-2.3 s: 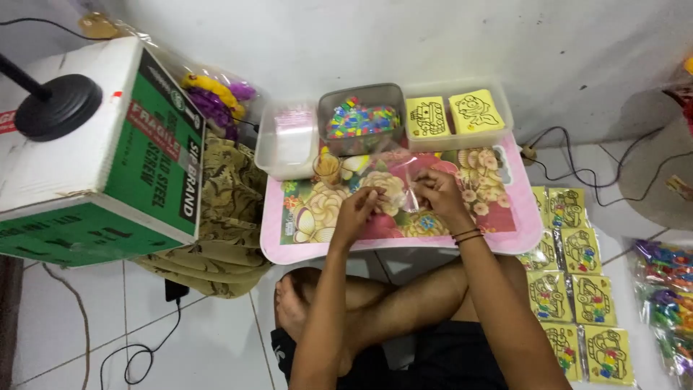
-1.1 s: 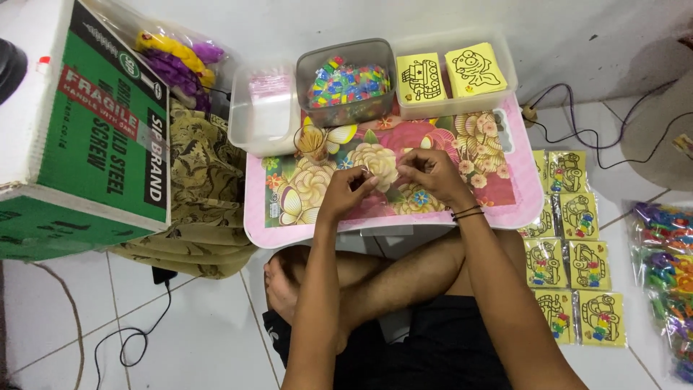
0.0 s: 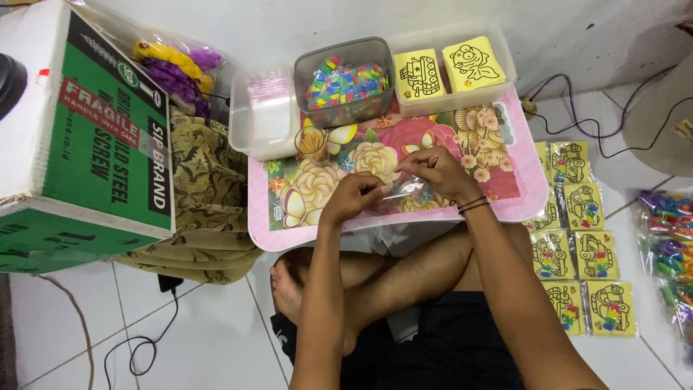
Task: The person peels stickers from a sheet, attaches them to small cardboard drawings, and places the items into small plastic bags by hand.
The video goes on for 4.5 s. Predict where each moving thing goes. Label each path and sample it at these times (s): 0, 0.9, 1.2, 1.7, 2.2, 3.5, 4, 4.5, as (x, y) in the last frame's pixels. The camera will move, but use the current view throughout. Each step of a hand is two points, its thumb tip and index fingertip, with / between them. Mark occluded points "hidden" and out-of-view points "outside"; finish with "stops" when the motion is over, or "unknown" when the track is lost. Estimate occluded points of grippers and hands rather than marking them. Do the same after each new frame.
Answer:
small clear plastic bag: (398, 191) (389, 164) (388, 165) (390, 174) (377, 188) (374, 183) (368, 189) (368, 189)
yellow fish drawing card: (473, 64) (473, 64) (473, 64) (473, 64) (473, 64) (483, 28) (445, 114) (431, 125)
left hand: (387, 193)/(384, 200) (377, 170)/(374, 180) (381, 173)/(378, 183) (384, 182)/(379, 184) (383, 179)/(378, 179) (380, 174)/(376, 175) (382, 180)/(379, 180) (380, 181)/(377, 182)
right hand: (406, 165)/(399, 168) (398, 165)/(398, 144) (398, 167)/(398, 151) (402, 160)/(403, 161) (437, 128)/(435, 123) (516, 19)/(510, 17) (461, 105)/(459, 93) (444, 119)/(459, 88)

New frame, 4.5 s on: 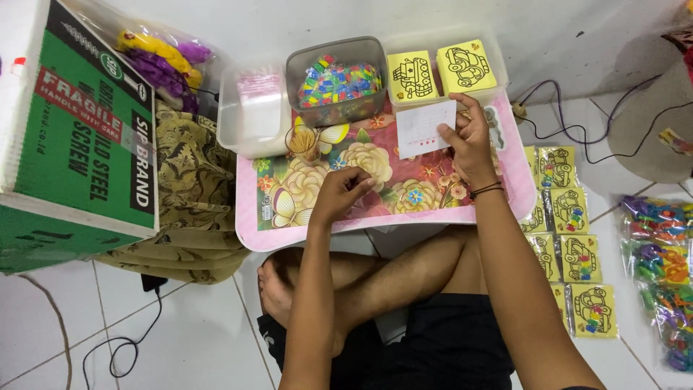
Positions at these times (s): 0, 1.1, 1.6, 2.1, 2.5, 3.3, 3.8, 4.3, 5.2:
small clear plastic bag: (362, 193) (359, 198) (362, 195) (367, 200) (372, 168) (370, 153) (372, 154) (377, 160) (382, 155)
yellow fish drawing card: (426, 129) (423, 140) (419, 150) (420, 161) (431, 142) (424, 129) (422, 138) (417, 138) (393, 149)
left hand: (374, 185)/(371, 186) (374, 185)/(376, 184) (373, 186)/(378, 166) (376, 189)/(381, 169) (359, 173)/(368, 158) (342, 165)/(345, 143) (348, 161)/(347, 145) (356, 164)/(350, 144) (366, 175)/(365, 167)
right hand: (438, 123)/(453, 93) (435, 130)/(438, 115) (428, 140)/(428, 126) (426, 158)/(428, 145) (437, 141)/(436, 120) (444, 143)/(440, 129) (455, 147)/(425, 130) (436, 137)/(449, 114) (426, 141)/(425, 126)

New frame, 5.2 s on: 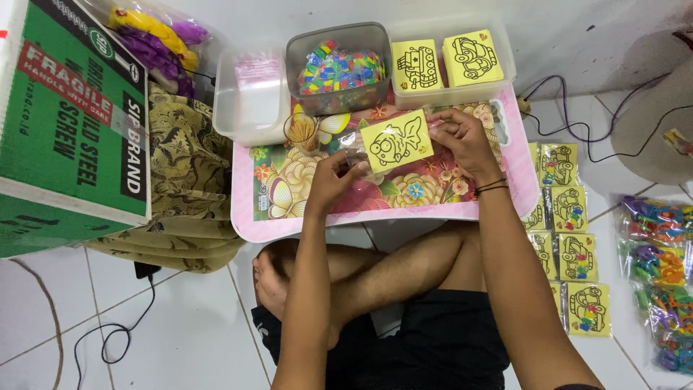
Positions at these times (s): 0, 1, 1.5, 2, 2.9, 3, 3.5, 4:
small clear plastic bag: (384, 146) (387, 149) (386, 152) (383, 151) (369, 152) (369, 153) (357, 171) (358, 164)
yellow fish drawing card: (396, 141) (378, 152) (372, 156) (370, 155) (356, 159) (357, 160) (354, 171) (355, 166)
left hand: (367, 167)/(366, 158) (365, 166)/(361, 164) (364, 165)/(360, 158) (359, 162)/(355, 166) (348, 169)/(341, 172) stops
right hand: (430, 133)/(430, 119) (421, 149)/(416, 139) (418, 152)/(409, 148) (438, 121)/(449, 145) (433, 112)/(432, 128) (421, 109)/(424, 126) (327, 127)/(314, 130) (321, 130)/(319, 134)

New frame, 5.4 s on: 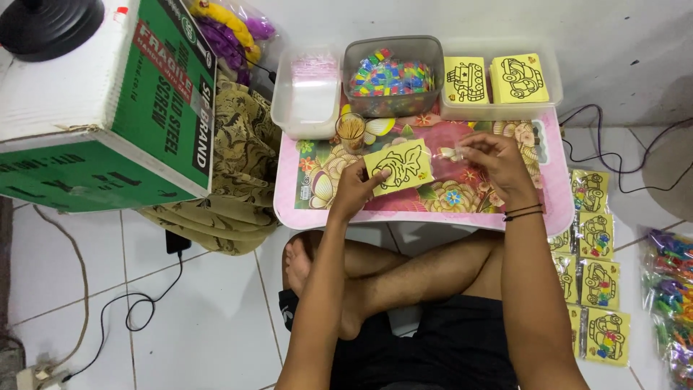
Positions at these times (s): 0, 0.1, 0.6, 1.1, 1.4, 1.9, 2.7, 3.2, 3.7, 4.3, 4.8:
wooden toothpick: (450, 155) (446, 157) (416, 166) (406, 167) hidden hidden hidden hidden hidden hidden hidden
small multicolored packet: hidden hidden hidden hidden hidden hidden hidden hidden (463, 110) (454, 158) (410, 162)
right hand: (459, 153)/(461, 146) (455, 155)/(456, 147) (429, 174)/(425, 163) (418, 176)/(414, 162) (459, 136)/(457, 124) (415, 107)/(409, 88) (387, 115)/(401, 100) (400, 101)/(403, 92) (474, 109)/(485, 118) (471, 157)/(471, 143) (429, 162)/(437, 152)

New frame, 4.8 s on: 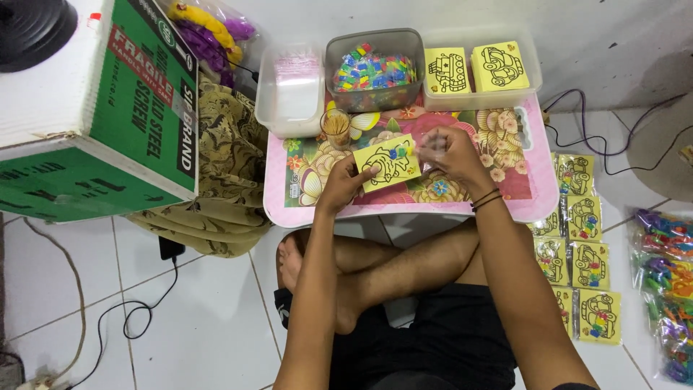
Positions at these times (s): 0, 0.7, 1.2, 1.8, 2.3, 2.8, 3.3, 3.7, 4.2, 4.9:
small clear plastic bag: (400, 160) (398, 166) (399, 165) (395, 166) (396, 166) (390, 157) (395, 141) (410, 159) (394, 166) (390, 165)
yellow fish drawing card: (388, 163) (390, 167) (389, 166) (387, 167) (389, 168) (384, 159) (386, 150) (411, 166) (395, 170) (391, 167)
small multicolored packet: (397, 153) (382, 164) (378, 164) (379, 161) (380, 164) (375, 160) (381, 156) (417, 178) (402, 181) (398, 177)
left hand: (376, 171)/(371, 168) (378, 174)/(375, 168) (377, 173)/(374, 168) (377, 171)/(372, 169) (378, 172)/(375, 168) (373, 166)/(367, 164) (374, 164)/(368, 168) (376, 163)/(382, 156) (371, 167)/(368, 158) (367, 164)/(364, 156)
right hand: (417, 152)/(424, 142) (405, 162)/(405, 156) (396, 165)/(400, 159) (408, 185)/(401, 157) (408, 187)/(403, 165) (418, 145)/(411, 130) (417, 149)/(439, 100) (427, 136)/(454, 98) (418, 150)/(427, 115) (410, 163)/(415, 127)

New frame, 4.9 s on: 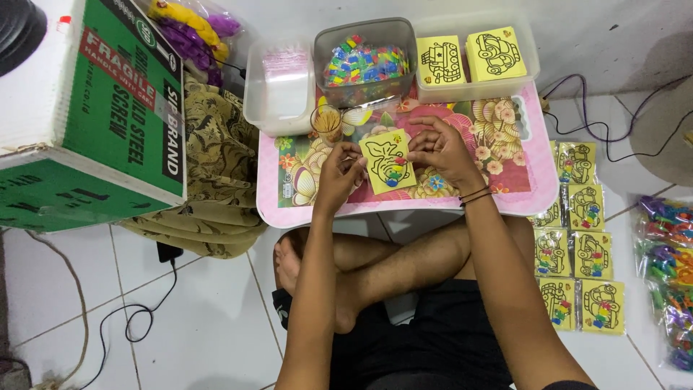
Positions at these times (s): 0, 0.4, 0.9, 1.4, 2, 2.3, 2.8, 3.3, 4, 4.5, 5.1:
small clear plastic bag: (387, 159) (388, 159) (392, 168) (390, 170) (394, 172) (391, 168) (406, 137) (433, 135) (600, 176) (615, 230) (561, 187)
yellow fish drawing card: (388, 161) (388, 162) (393, 171) (390, 172) (394, 174) (391, 169) (406, 137) (433, 135) (600, 176) (615, 230) (561, 187)
small multicolored packet: (395, 171) (395, 171) (400, 182) (396, 183) (401, 185) (396, 180) (412, 148) (438, 146) (608, 189) (623, 243) hidden
left hand: (363, 159)/(360, 151) (364, 160)/(360, 152) (370, 165)/(369, 152) (368, 164)/(361, 136) (369, 164)/(370, 162) (367, 160)/(370, 159) (371, 168)/(375, 162) (368, 162)/(373, 157) (382, 162)/(384, 156) (379, 160)/(380, 157) (373, 157)/(373, 155)
right hand: (407, 157)/(411, 119) (406, 156)/(408, 124) (407, 149)/(404, 125) (408, 152)/(410, 141) (408, 147)/(410, 152) (404, 157)/(416, 158) (422, 126)/(427, 126) (448, 119)/(460, 118) (623, 188)/(632, 155) (629, 237)/(644, 216) (570, 184)/(579, 171)

